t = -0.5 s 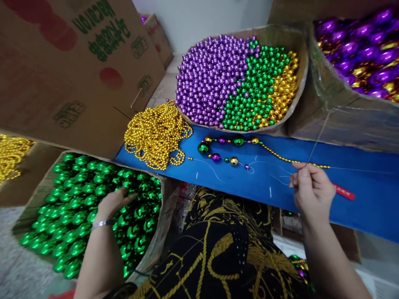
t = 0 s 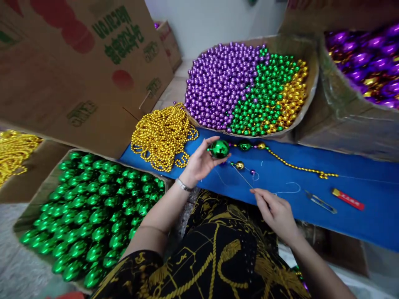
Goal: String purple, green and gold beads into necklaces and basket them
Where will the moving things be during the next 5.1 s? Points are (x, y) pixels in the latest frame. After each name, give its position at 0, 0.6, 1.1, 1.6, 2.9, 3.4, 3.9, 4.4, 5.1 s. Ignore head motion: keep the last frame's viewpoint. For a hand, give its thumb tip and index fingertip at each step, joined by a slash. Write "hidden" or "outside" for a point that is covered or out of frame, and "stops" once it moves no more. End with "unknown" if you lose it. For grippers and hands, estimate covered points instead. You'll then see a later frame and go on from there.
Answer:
long beading needle: (244, 179) (253, 178) (258, 183) (261, 183) (290, 164) (281, 162) (279, 182) (329, 160) (313, 164)
large green oval bead: (219, 149) (236, 151) (248, 168) (260, 171) (293, 173) (286, 170) (275, 175) (281, 177) (281, 177)
small gold bead: hidden hidden hidden hidden hidden (279, 136) (284, 167) hidden hidden
left hand: (209, 141)/(219, 139) (241, 159)/(234, 142) (250, 182)/(245, 152) (258, 185)/(258, 154) (291, 110)/(298, 108) (282, 134)/(281, 133) (288, 168)/(283, 166) (395, 138)/(374, 146) outside
right hand: (257, 196)/(250, 192) (263, 196)/(256, 192) (264, 193)/(258, 188) (266, 188)/(259, 189) (296, 190)/(290, 190) (293, 189)/(287, 186) (280, 185)/(277, 184) (308, 169)/(295, 165) (316, 180)/(303, 177)

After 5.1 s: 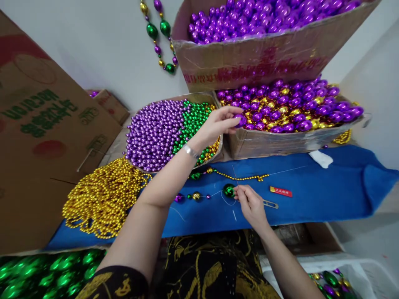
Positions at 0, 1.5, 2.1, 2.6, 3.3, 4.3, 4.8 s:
long beading needle: (235, 178) (201, 197) (204, 198) (202, 188) (211, 185) stops
purple oval bead: (241, 120) (181, 180) (188, 188) (208, 196) (218, 197) (220, 193) (218, 193)
small green bead: hidden hidden hidden hidden hidden (200, 160) (199, 169)
left hand: (240, 121)/(244, 114) (177, 180)/(180, 174) (191, 193)/(186, 180) (182, 184)/(181, 174) (210, 148)/(213, 149) (197, 157)/(201, 156) (198, 167)/(200, 164)
right hand: (239, 191)/(234, 190) (216, 216)/(209, 210) (216, 213)/(210, 208) (216, 210)/(212, 206) (222, 207)/(218, 205) stops

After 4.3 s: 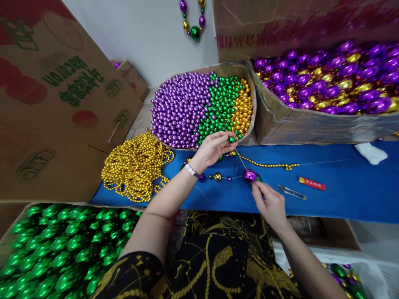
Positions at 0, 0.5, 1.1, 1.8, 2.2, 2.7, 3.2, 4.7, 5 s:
long beading needle: (243, 164) (241, 166) (262, 169) (270, 160) (249, 156) (235, 162) (234, 162) (236, 168) (236, 166)
purple oval bead: (249, 176) (247, 176) (264, 176) (273, 171) (255, 171) (244, 175) (242, 176) (239, 174) (239, 173)
small green bead: (232, 140) (232, 148) (261, 167) (271, 163) (252, 162) (239, 167) stops
gold oval bead: hidden hidden hidden (323, 79) (236, 133) (223, 142) (224, 145) (231, 160) (232, 158)
left hand: (230, 136)/(233, 135) (231, 146)/(232, 144) (300, 91)/(306, 89) (316, 92)/(329, 81) (236, 133)/(238, 128) (219, 140)/(223, 135) (224, 146)/(221, 139) (219, 158)/(217, 142) (198, 139)/(199, 140)
right hand: (254, 187)/(249, 184) (252, 188)/(247, 185) (268, 183)/(261, 182) (276, 179)/(270, 179) (260, 182)/(256, 181) (249, 185)/(244, 183) (248, 186)/(244, 185) (242, 181)/(240, 181) (241, 181)/(240, 182)

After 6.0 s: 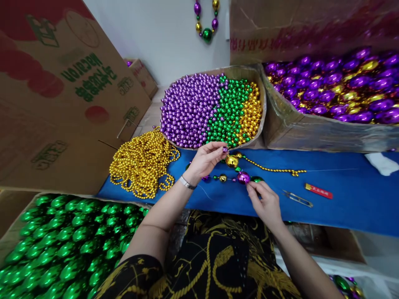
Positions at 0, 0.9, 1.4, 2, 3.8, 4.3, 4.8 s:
partly strung bead necklace: (218, 169) (218, 169) (218, 169) (218, 169) (217, 162) (215, 163) (222, 157)
long beading needle: (238, 169) (237, 172) (242, 182) (250, 178) hidden hidden (309, 161)
large green oval bead: (256, 181) (256, 181) (256, 181) (256, 181) (228, 173) (210, 171) (214, 174)
purple oval bead: (243, 178) (243, 180) (244, 188) (244, 184) hidden hidden (203, 176)
small green bead: (238, 169) (237, 172) (242, 182) hidden hidden hidden (201, 186)
gold oval bead: (232, 161) (231, 165) (237, 177) hidden hidden hidden (207, 188)
small purple bead: (225, 150) (224, 154) (234, 169) hidden hidden (215, 185) (217, 191)
left hand: (224, 149)/(225, 145) (224, 154)/(224, 148) (238, 173)/(236, 166) (252, 174)/(254, 176) (232, 185)/(237, 180) (213, 191)/(214, 181) (216, 153)/(218, 149)
right hand: (249, 187)/(246, 186) (250, 190)/(246, 189) (247, 192)/(246, 187) (248, 184)/(242, 177) unknown

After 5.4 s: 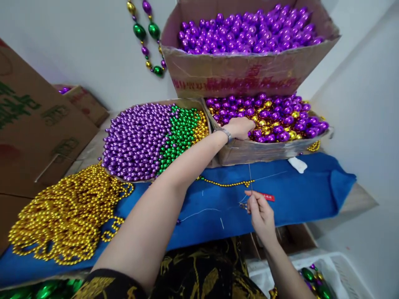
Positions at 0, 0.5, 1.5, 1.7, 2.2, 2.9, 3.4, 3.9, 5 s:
long beading needle: (251, 178) (223, 182) (213, 192) (213, 193) (212, 193) (211, 180) (213, 181) (213, 181) (219, 180)
purple oval bead: hidden (204, 165) (198, 180) (200, 184) (202, 187) (215, 190) (218, 190) (217, 192) (223, 193)
left hand: (246, 136)/(252, 131) (203, 166)/(206, 160) (204, 189)/(201, 176) (205, 192)/(202, 178) (202, 195)/(203, 181) (194, 162)/(197, 159) (194, 157)/(198, 157) (194, 157)/(200, 155) (195, 151)/(199, 152)
right hand: (251, 198)/(244, 192) (236, 204)/(229, 196) (223, 205)/(218, 200) (222, 205)/(217, 200) (219, 202)/(214, 198) (224, 202)/(219, 194) (226, 201)/(222, 194) (226, 204)/(223, 196) (232, 206)/(229, 198)

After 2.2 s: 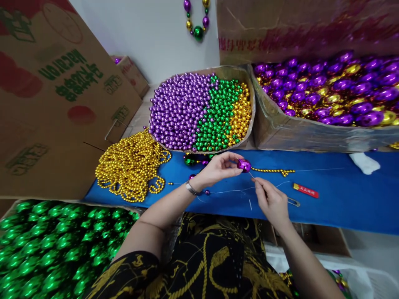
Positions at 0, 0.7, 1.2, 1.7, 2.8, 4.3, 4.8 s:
long beading needle: (251, 174) (251, 161) (253, 162) (253, 162) (260, 163) hidden hidden
purple oval bead: (244, 165) (258, 171) (260, 172) (258, 174) (268, 176) hidden hidden
left hand: (244, 173)/(244, 160) (234, 139)/(236, 137) (233, 135)/(236, 135) (231, 135)/(237, 134) (234, 128)/(238, 130) (241, 126)/(244, 125) (242, 128)/(244, 128)
right hand: (257, 185)/(252, 179) (263, 185)/(259, 177) (265, 185)/(261, 177) (265, 188)/(261, 180) (273, 192)/(269, 183) unknown

